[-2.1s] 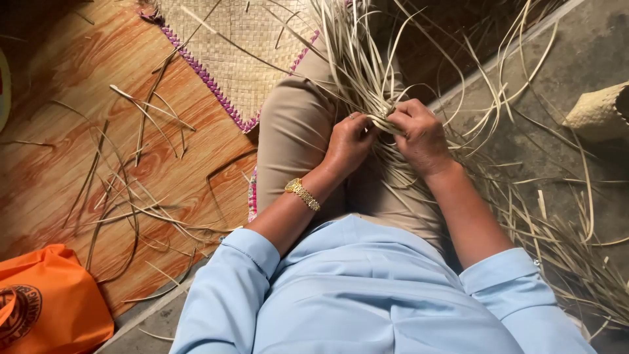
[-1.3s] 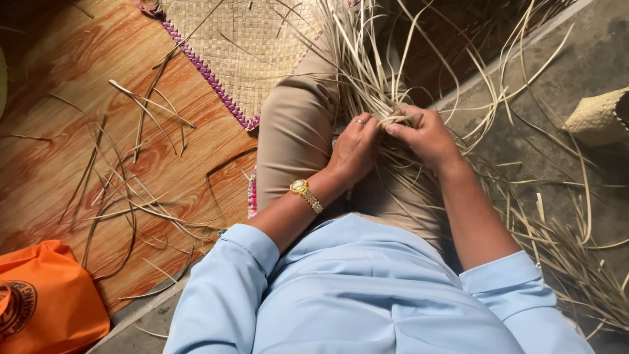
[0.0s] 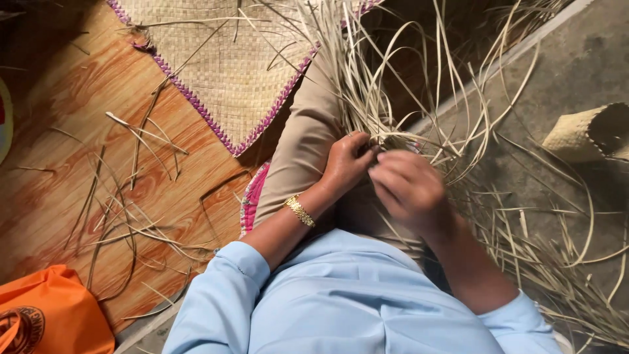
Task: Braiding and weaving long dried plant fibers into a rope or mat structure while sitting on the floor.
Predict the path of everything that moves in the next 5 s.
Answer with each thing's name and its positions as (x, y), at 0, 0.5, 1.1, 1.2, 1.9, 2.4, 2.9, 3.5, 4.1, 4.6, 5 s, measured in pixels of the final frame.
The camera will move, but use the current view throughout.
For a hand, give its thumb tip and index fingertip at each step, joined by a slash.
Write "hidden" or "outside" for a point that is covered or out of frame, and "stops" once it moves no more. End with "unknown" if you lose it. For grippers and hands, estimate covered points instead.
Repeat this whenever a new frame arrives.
partly woven bundle of dried plant fibers: (381, 141) (386, 139) (397, 143) (397, 139) (399, 139) (400, 141) (380, 153) (387, 148) (381, 150) (386, 139) (383, 135)
left hand: (378, 150)/(371, 149) (384, 154)/(373, 154) (393, 156)/(385, 155) (393, 149)/(387, 149) (245, 36)/(251, 18) (389, 131)/(372, 96) (313, 65)/(276, 37) (390, 149)/(379, 128) (309, 44)/(303, 21) (382, 148)/(369, 142) (378, 143)/(369, 136)
right hand: (367, 176)/(367, 174) (386, 150)/(388, 145) (391, 173)/(389, 166) (390, 170)/(395, 159) (399, 177)/(411, 180) (400, 190)/(404, 194) (383, 191)/(396, 188) (380, 190)/(389, 190) (376, 186)/(391, 188) (395, 192)/(395, 187) unknown

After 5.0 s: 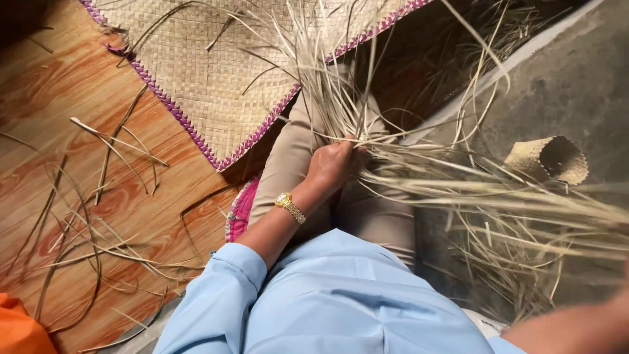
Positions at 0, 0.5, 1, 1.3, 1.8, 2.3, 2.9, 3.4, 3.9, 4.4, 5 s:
left hand: (361, 155)/(352, 147) (376, 164)/(358, 164) (368, 153)/(356, 161) (364, 139)/(356, 157) (374, 155)/(363, 157) (365, 161)/(368, 131) (365, 164)/(358, 130) (365, 164)/(360, 165) (341, 151)/(339, 151) (216, 99)/(220, 92) (363, 149)/(360, 148)

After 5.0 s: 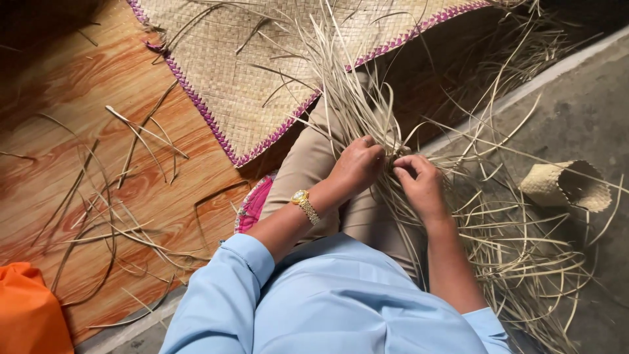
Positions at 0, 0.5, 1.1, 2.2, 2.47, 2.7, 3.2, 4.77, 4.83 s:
left hand: (382, 161)/(378, 159) (386, 170)/(383, 172) (387, 180)/(386, 179) (385, 175)/(386, 170) (384, 179)/(387, 174) (385, 178)/(385, 175) (385, 186)/(381, 179) outside (297, 2)/outside
right hand: (394, 171)/(395, 166) (391, 178)/(392, 182) (395, 189)/(397, 187) (415, 179)/(409, 171) (387, 174)/(386, 165) (393, 167)/(394, 162) (377, 150)/(378, 149) (389, 169)/(386, 166) (396, 165)/(390, 153)

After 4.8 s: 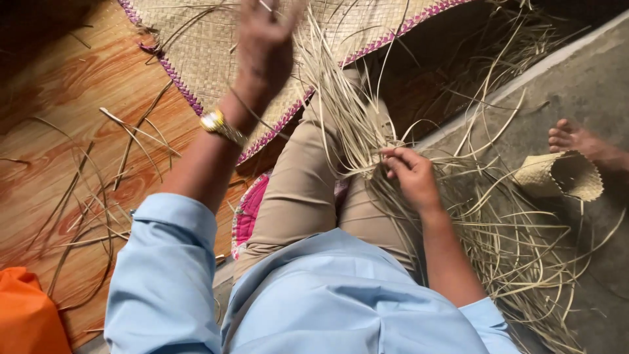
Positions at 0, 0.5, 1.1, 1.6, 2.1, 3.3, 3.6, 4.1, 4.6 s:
left hand: (284, 5)/outside (374, 167)/(374, 165) (377, 177)/(375, 174) (377, 175)/(373, 175) (373, 173)/(381, 163) (376, 179)/(369, 182) (370, 181)/(369, 183) (374, 178)/(369, 176) (367, 176)/(368, 176)
right hand: (389, 162)/(382, 151) (389, 160)/(385, 152) (378, 161)/(380, 161) (380, 194)/(383, 189) (387, 188)/(386, 188) (381, 177)/(379, 177) (374, 176)/(377, 169) (384, 193)/(391, 186) (371, 190)/(375, 189)

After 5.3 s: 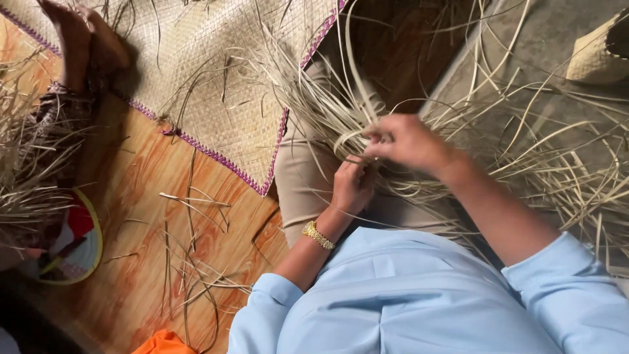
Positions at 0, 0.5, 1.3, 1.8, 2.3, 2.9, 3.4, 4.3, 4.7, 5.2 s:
partly woven bundle of dried plant fibers: (368, 146) (373, 152) (371, 150) (377, 153) (376, 150) (376, 145) (381, 149) (376, 148) (372, 144) (371, 143)
left hand: (372, 166)/(375, 162) (373, 162)/(367, 163) (372, 167)/(374, 165) (369, 164)/(367, 160) (375, 159)/(369, 161) (373, 158)/(366, 153) (283, 42)/(284, 48) (376, 158)/(364, 156) (369, 152)/(362, 149) (373, 155)/(370, 154)
right hand: (361, 158)/(374, 146) (380, 183)/(391, 180) (375, 158)/(375, 155) (392, 169)/(401, 166) (388, 184)/(388, 176) (374, 221)/(350, 210) (394, 180)/(392, 180) (379, 176)/(389, 176) (374, 155)/(374, 147) (375, 140)/(371, 137)

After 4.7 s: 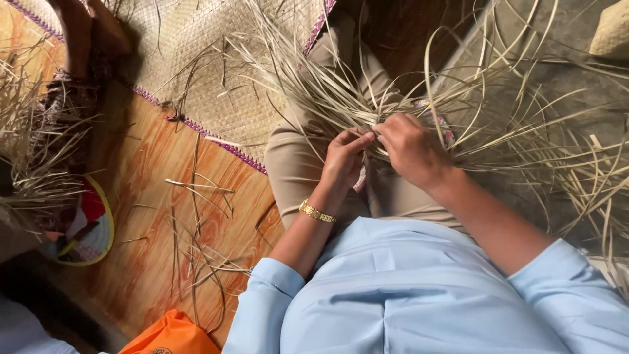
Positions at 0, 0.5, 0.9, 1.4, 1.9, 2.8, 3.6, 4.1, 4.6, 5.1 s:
partly woven bundle of dried plant fibers: (376, 126) (374, 125) (375, 122) (379, 118) (374, 128) (377, 132) (380, 136) (382, 138) (383, 136) (382, 130)
left hand: (373, 135)/(366, 132) (378, 137)/(374, 137) (383, 138)/(375, 140) (372, 124)/(372, 125) (392, 177)/(396, 174) (376, 150)/(377, 149) (376, 150)/(376, 148) (378, 154)/(374, 152) (378, 148)/(378, 146) (374, 145)/(376, 141)
right hand: (379, 138)/(379, 129) (378, 122)/(374, 119) (371, 124)/(378, 123) (317, 236)/(315, 229) (378, 123)/(375, 113) (374, 140)/(378, 134) (386, 162)/(393, 157) (383, 165)/(388, 161) (387, 160)/(390, 150) (380, 149)/(381, 151)

